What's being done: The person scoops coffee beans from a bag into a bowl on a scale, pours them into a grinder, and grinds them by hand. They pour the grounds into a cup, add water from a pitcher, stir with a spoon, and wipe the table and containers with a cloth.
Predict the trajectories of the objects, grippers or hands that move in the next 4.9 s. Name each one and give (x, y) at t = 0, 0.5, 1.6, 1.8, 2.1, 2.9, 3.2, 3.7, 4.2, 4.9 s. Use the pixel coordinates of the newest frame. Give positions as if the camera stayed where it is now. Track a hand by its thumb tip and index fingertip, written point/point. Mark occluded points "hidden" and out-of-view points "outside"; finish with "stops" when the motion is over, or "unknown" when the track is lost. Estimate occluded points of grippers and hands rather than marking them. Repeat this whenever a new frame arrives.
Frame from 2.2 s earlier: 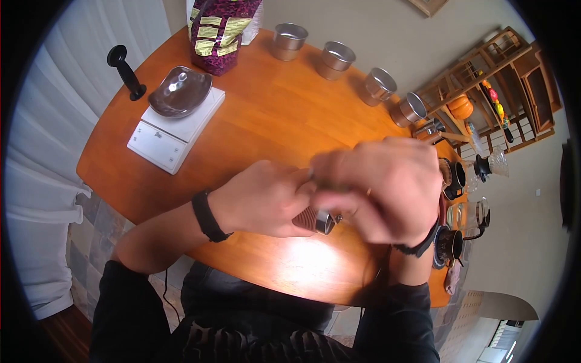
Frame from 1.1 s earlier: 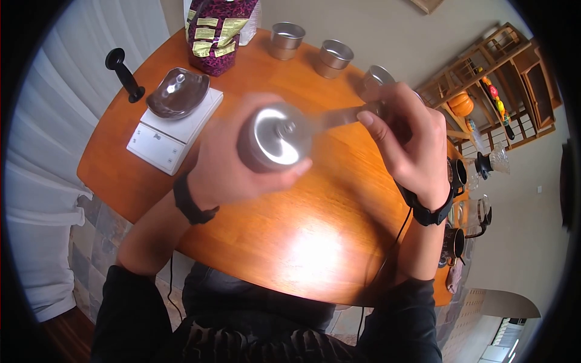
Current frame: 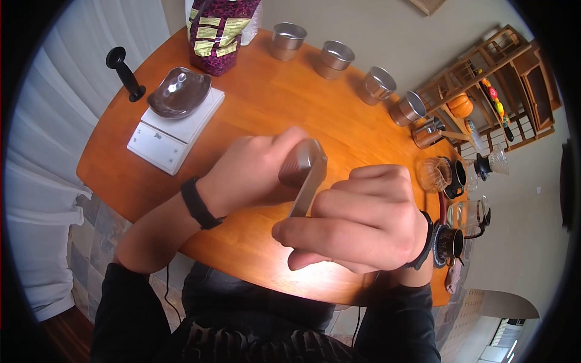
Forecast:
manual coffee grinder with brown grip and steel crank: (298, 166) (310, 216) (271, 121) (266, 113) (270, 118) (300, 180) (306, 211) (302, 192) (290, 164) (259, 110)
left hand: (303, 176)/(305, 144) (315, 222)/(317, 192) (298, 144)/(283, 105) (292, 131)/(281, 101) (294, 138)/(282, 106) (303, 193)/(311, 162) (308, 222)/(309, 191) (312, 215)/(318, 161) (307, 187)/(303, 131) (292, 127)/(273, 94)
right hand: (290, 260)/(283, 227) (326, 178)/(342, 144) (368, 139)/(372, 128) (336, 195)/(346, 171) (325, 229)/(338, 188) (290, 256)/(282, 225) (314, 181)/(327, 146) (358, 112)/(367, 97) (367, 118)/(374, 106) (361, 160)/(363, 146)

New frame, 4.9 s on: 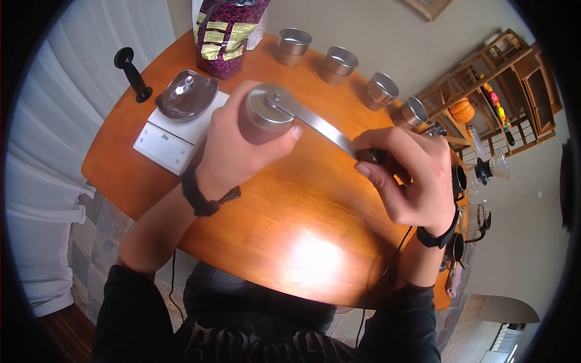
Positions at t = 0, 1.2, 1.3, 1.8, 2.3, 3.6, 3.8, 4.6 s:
manual coffee grinder with brown grip and steel crank: (267, 114) (294, 155) (296, 160) (301, 179) (305, 187) (291, 162) (286, 148) (267, 112)
left hand: (298, 131)/(280, 99) (311, 176)/(304, 135) (311, 181)/(307, 140) (304, 192)/(312, 158) (306, 195)/(314, 163) (307, 190)/(304, 133) (305, 177)/(297, 123) (296, 130)/(283, 99)
right hand: (364, 163)/(367, 150) (302, 254)/(289, 241) (311, 255)/(289, 247) (307, 264)/(277, 274) (307, 256)/(277, 267) (373, 123)/(376, 108) (374, 129)/(377, 113) (340, 190)/(350, 168)

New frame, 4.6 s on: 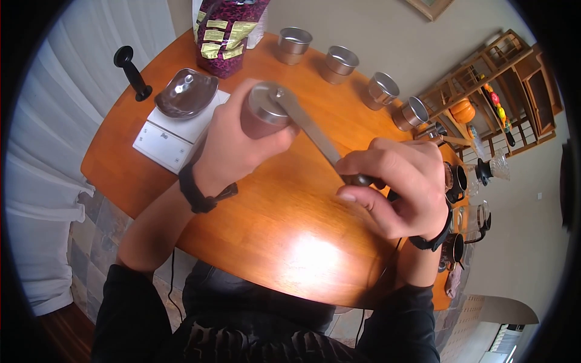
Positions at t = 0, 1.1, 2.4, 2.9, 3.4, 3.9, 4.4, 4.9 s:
manual coffee grinder with brown grip and steel crank: (266, 111) (300, 170) (299, 173) (282, 140) (270, 123) (271, 117) (295, 153) (308, 214)
left hand: (296, 129)/(282, 98) (303, 185)/(306, 152) (311, 204)/(313, 143) (307, 175)/(296, 118) (301, 147)/(286, 110) (295, 136)/(285, 102) (309, 170)/(300, 134) (307, 221)/(310, 191)
right hand: (339, 190)/(350, 168) (313, 251)/(289, 254) (373, 128)/(373, 108) (384, 141)/(380, 124) (383, 156)/(381, 141) (336, 208)/(341, 189) (298, 255)/(296, 227) (326, 185)/(330, 158)

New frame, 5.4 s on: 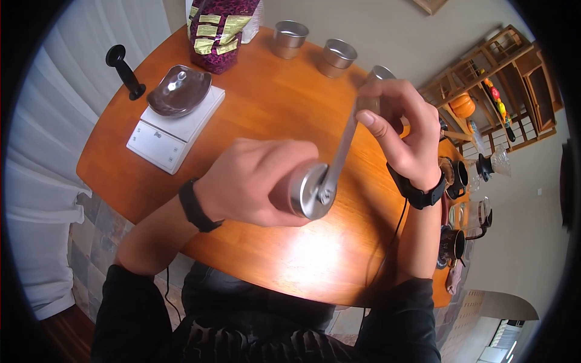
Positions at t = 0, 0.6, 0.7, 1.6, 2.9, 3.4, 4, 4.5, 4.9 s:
manual coffee grinder with brown grip and steel crank: (301, 191) (270, 124) (268, 121) (266, 113) (300, 188) (298, 206) (307, 217) (297, 180) (293, 175)
left hand: (309, 211)/(313, 158) (297, 150)/(278, 100) (298, 144)/(278, 99) (292, 133)/(277, 97) (298, 191)/(306, 168) (308, 216)/(303, 188) (305, 227)/(314, 191) (309, 214)/(311, 151) (305, 203)/(309, 144)
right hand: (360, 112)/(367, 91) (370, 132)/(371, 117) (370, 136)/(370, 122) (323, 226)/(332, 189) (295, 252)/(287, 226) (299, 244)/(310, 216) (326, 183)/(342, 151) (365, 114)/(374, 97) (370, 120)/(377, 102)

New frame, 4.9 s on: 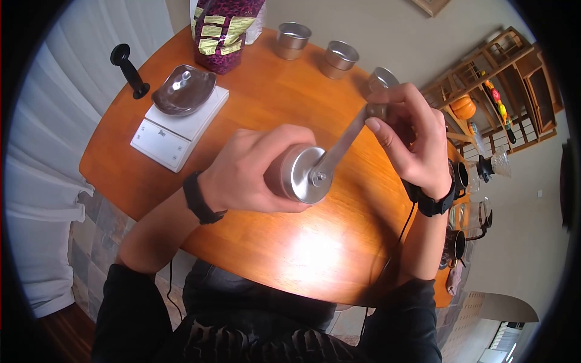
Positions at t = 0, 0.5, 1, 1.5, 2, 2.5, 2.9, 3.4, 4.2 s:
manual coffee grinder with brown grip and steel crank: (297, 172) (279, 136) (265, 111) (264, 108) (272, 116) (281, 128) (292, 150) (302, 194) (304, 190)
left hand: (308, 201)/(313, 143) (298, 162)/(287, 107) (296, 135)/(275, 91) (292, 128)/(276, 90) (295, 137)/(281, 103) (303, 149)/(289, 115) (304, 170)/(299, 133) (307, 203)/(300, 181) (308, 209)/(319, 160)
right hand: (371, 120)/(379, 103) (373, 130)/(377, 117) (370, 148)/(374, 136) (330, 199)/(342, 178) (321, 235)/(329, 195) (311, 247)/(317, 206) (295, 254)/(297, 221) (301, 230)/(298, 205) (358, 113)/(366, 99)

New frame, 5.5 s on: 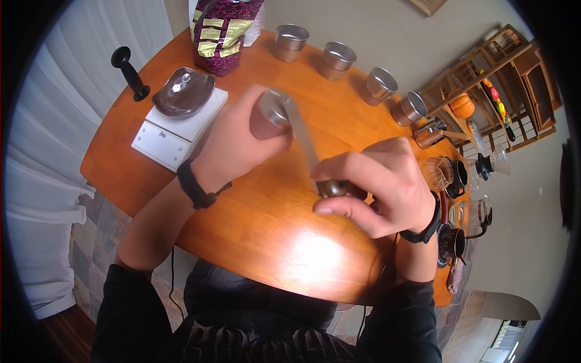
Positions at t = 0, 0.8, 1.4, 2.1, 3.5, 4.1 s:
manual coffee grinder with brown grip and steel crank: (271, 115) (301, 195) (303, 204) (278, 135) (290, 158) (297, 201)
left hand: (291, 133)/(280, 105) (301, 212)/(304, 182) (301, 227)/(314, 182) (300, 173)/(291, 115) (295, 175)/(299, 141) (300, 214)/(299, 184)
right hand: (317, 207)/(329, 181) (291, 244)/(286, 215) (345, 120)/(355, 103) (357, 117)/(361, 100) (299, 245)/(288, 254) (300, 227)/(304, 206)

